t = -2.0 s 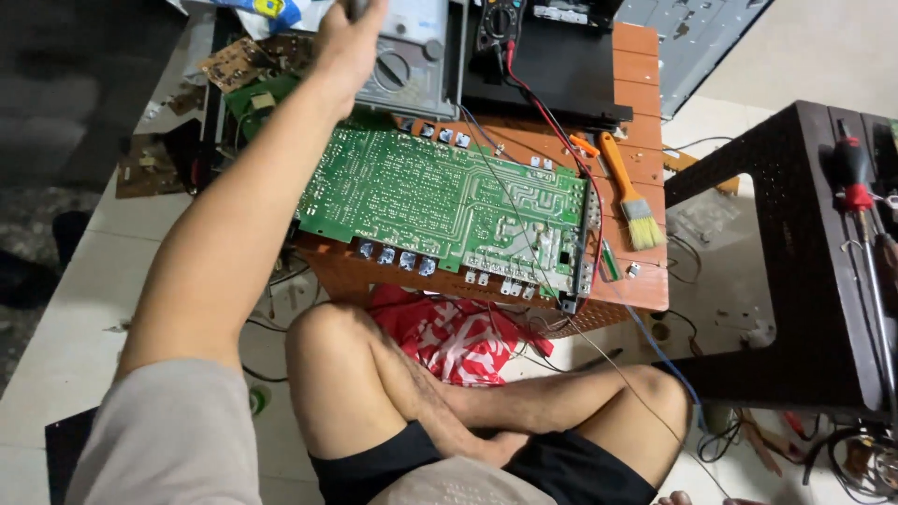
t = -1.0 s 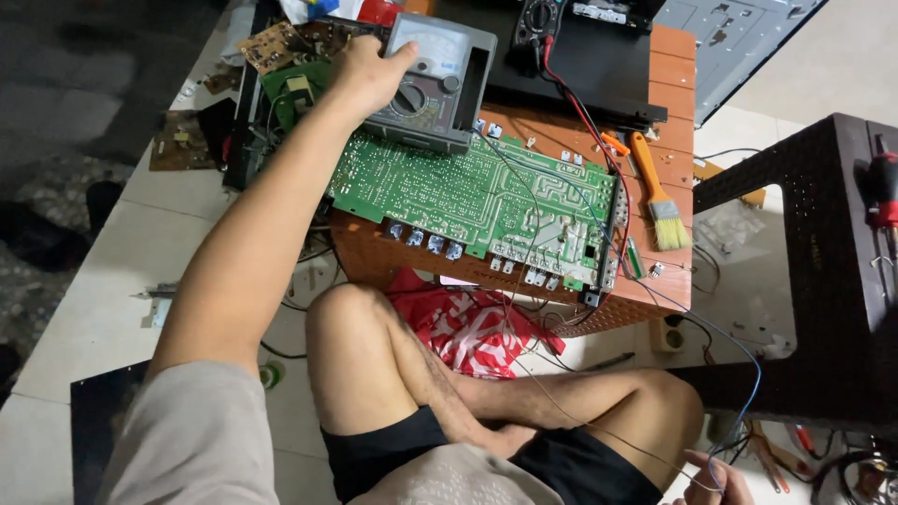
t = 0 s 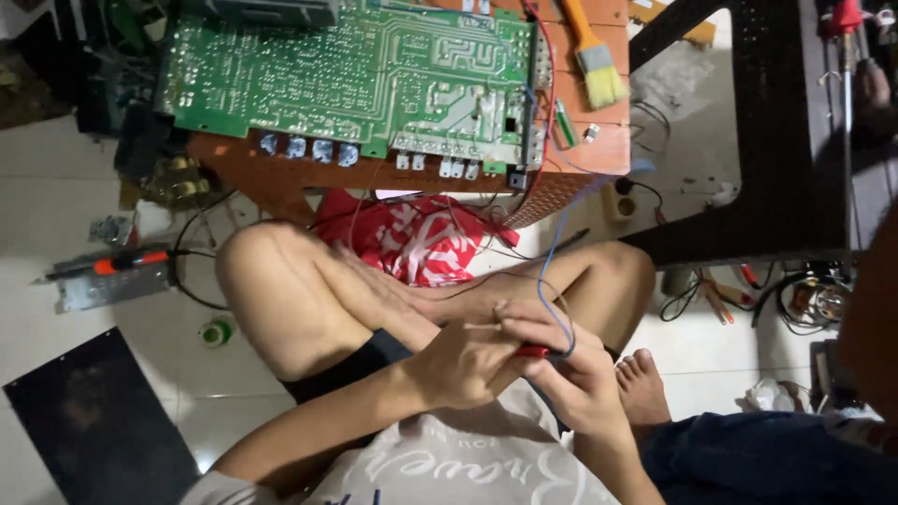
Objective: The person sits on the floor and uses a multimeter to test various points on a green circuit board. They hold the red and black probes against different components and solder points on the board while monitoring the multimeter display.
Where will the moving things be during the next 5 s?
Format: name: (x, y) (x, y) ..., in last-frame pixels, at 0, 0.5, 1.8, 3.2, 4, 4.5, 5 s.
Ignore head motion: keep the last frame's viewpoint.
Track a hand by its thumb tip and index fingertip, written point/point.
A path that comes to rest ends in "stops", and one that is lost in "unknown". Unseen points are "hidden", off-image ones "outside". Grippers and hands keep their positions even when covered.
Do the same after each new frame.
red test probe with blue lead: (530, 351) (504, 302) (580, 149) (581, 147) (575, 155) stops
black test probe with brown lead: (578, 345) (740, 198) (637, 175) (640, 171) stops
left hand: (535, 362)/(544, 339) (552, 299)/(550, 271) (589, 152)/(594, 142) (592, 150)/(593, 144) (584, 158)/(594, 145) stops
right hand: (529, 365)/(505, 327) (744, 193)/(738, 190) (608, 154)/(613, 145) (609, 152)/(614, 147) (606, 148)/(607, 144) stops

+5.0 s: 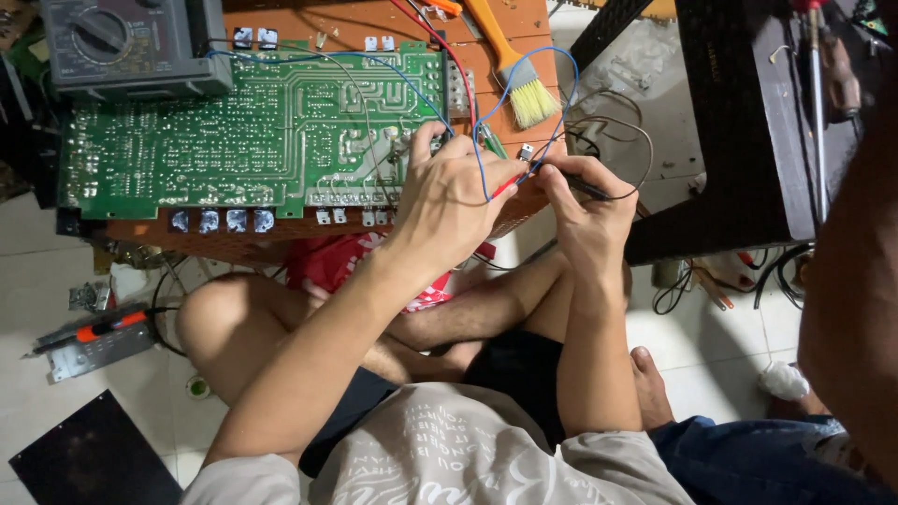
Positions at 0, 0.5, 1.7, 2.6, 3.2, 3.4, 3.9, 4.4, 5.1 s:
red test probe with blue lead: (508, 185) (513, 183) (43, 294) (295, 220) stops
black test probe with brown lead: (578, 182) (582, 182) (381, 220) (390, 205) (393, 210) (392, 213) (386, 211) (383, 210) (381, 202)
left hand: (514, 184)/(523, 172) (512, 180)/(521, 175) (59, 306)/(96, 273) (318, 201)/(310, 193) (327, 206)/(316, 194) stops
right hand: (544, 167)/(543, 164) (540, 166)/(542, 162) (352, 213)/(355, 209) (361, 197)/(359, 193) (362, 201)/(362, 198) (362, 202)/(362, 198) (358, 206)/(356, 202) (356, 205)/(355, 200) (354, 198)/(356, 191)

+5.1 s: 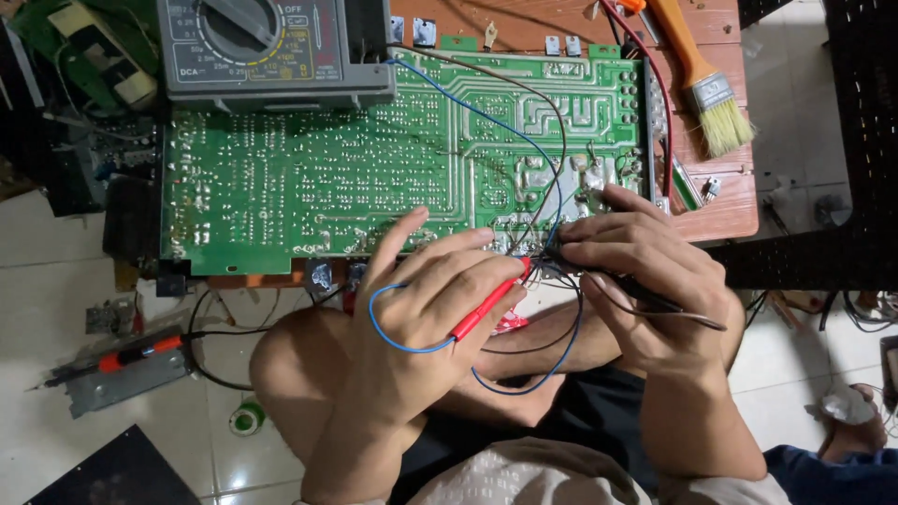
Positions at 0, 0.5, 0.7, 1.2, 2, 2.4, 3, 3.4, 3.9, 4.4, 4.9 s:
red test probe with blue lead: (490, 300) (490, 299) (489, 299) (490, 300) (474, 310) (474, 301) stops
black test probe with brown lead: (627, 286) (627, 286) (625, 286) (626, 285) (629, 288) (618, 286) (615, 281) (618, 285) (616, 282) (621, 283) (610, 279)
right hand: (590, 279)/(567, 259) (587, 278)/(566, 260) (587, 278)/(567, 260) (585, 278)/(565, 262) (597, 277)/(573, 267) (583, 270)/(568, 259) (579, 273)/(564, 263) (583, 270)/(567, 264) (581, 271)/(564, 265) (584, 263)/(568, 262) (573, 272)/(558, 265)

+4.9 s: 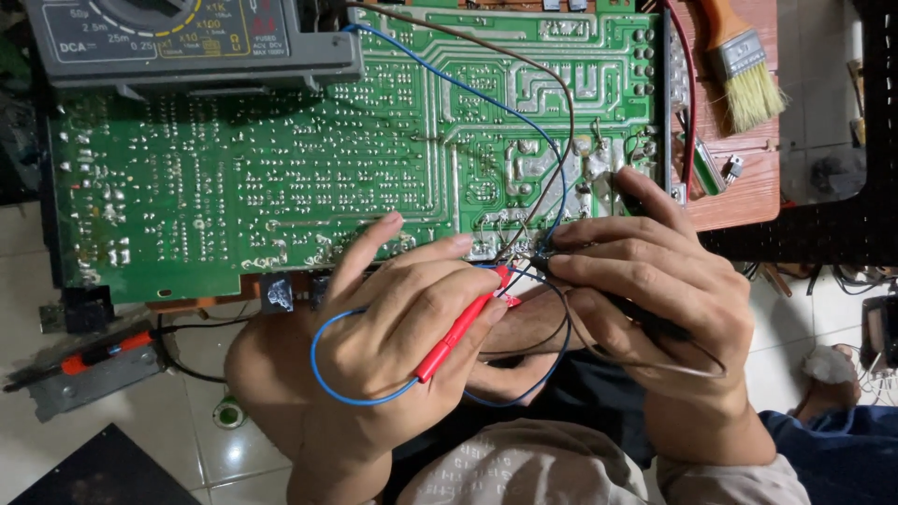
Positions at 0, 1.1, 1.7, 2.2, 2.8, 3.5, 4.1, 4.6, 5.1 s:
red test probe with blue lead: (462, 325) (499, 438) (292, 396) (318, 354) stops
black test probe with brown lead: (617, 300) (666, 286) (553, 346) (499, 337) (494, 327) stops
left hand: (496, 294)/(490, 284) (553, 439)/(555, 410) (346, 370)/(309, 362) (359, 329)/(339, 331) (351, 325)/(341, 321) (348, 326)/(340, 318) (349, 327)/(340, 317) stops
right hand: (574, 292)/(556, 280) (651, 329)/(613, 262) (510, 342)/(488, 312) (451, 344)/(428, 311) (448, 337)/(424, 305) (446, 335)/(423, 299) stops

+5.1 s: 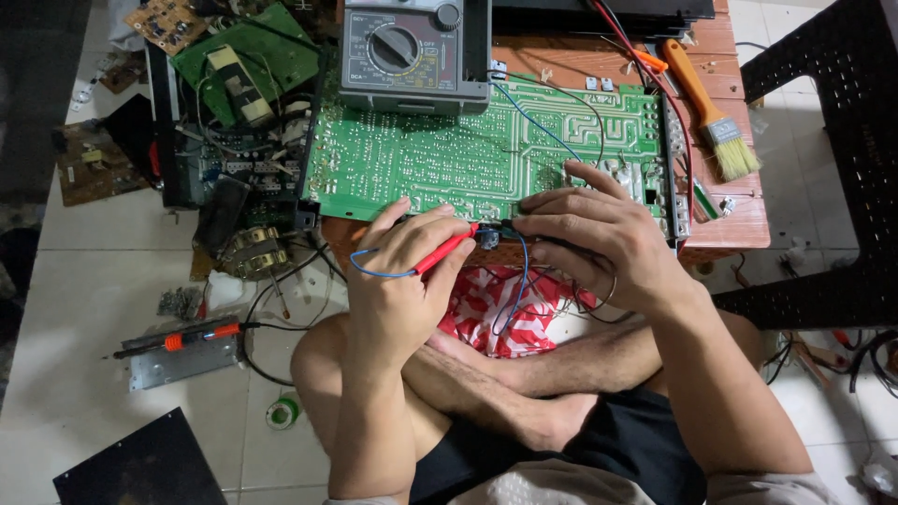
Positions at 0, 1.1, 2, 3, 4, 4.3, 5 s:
gray analog multimeter: (415, 42) (392, 35) (420, 32) (442, 59) stops
red test probe with blue lead: (445, 250) (308, 232) (320, 236) (492, 280) (549, 234) stops
black test probe with brown lead: (564, 244) (422, 37) (433, 44) (697, 203) (676, 235) (671, 251) (658, 246)
left hand: (467, 240)/(465, 228) (326, 214)/(320, 203) (335, 215)/(330, 202) (519, 263)/(510, 240) (570, 226)/(569, 209) stops
right hand: (531, 250)/(515, 227) (398, 36)/(427, 39) (421, 39)/(453, 60) (772, 206)/(679, 187) (643, 224)/(637, 225) (626, 236)/(622, 236) (611, 234)/(611, 233)

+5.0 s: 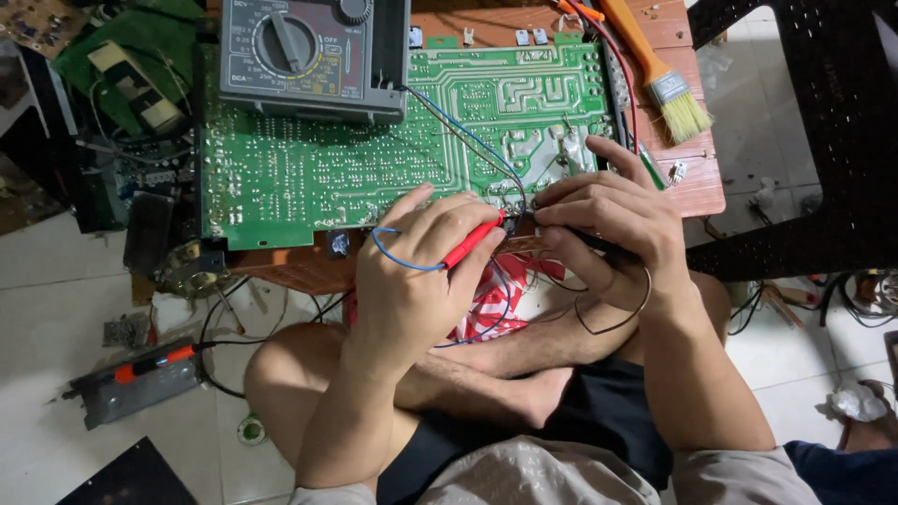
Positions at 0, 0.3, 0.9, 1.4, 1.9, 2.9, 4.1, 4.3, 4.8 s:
red test probe with blue lead: (473, 240) (473, 241) (473, 239) (474, 246) (477, 248) (478, 247) (455, 241) stops
black test probe with brown lead: (592, 240) (591, 239) (591, 237) (592, 226) (592, 224) (593, 225) (574, 232) stops
left hand: (498, 228)/(494, 216) (498, 230)/(494, 218) (499, 231)/(493, 216) (503, 237)/(497, 222) (505, 237)/(501, 223) (503, 236)/(500, 224) (480, 231)/(475, 219) stops
right hand: (541, 231)/(542, 228) (541, 231)/(543, 228) (546, 228)/(548, 229) (546, 225)/(541, 216) (541, 224)/(536, 215) (540, 223)/(536, 215) (530, 241)/(524, 221) stops

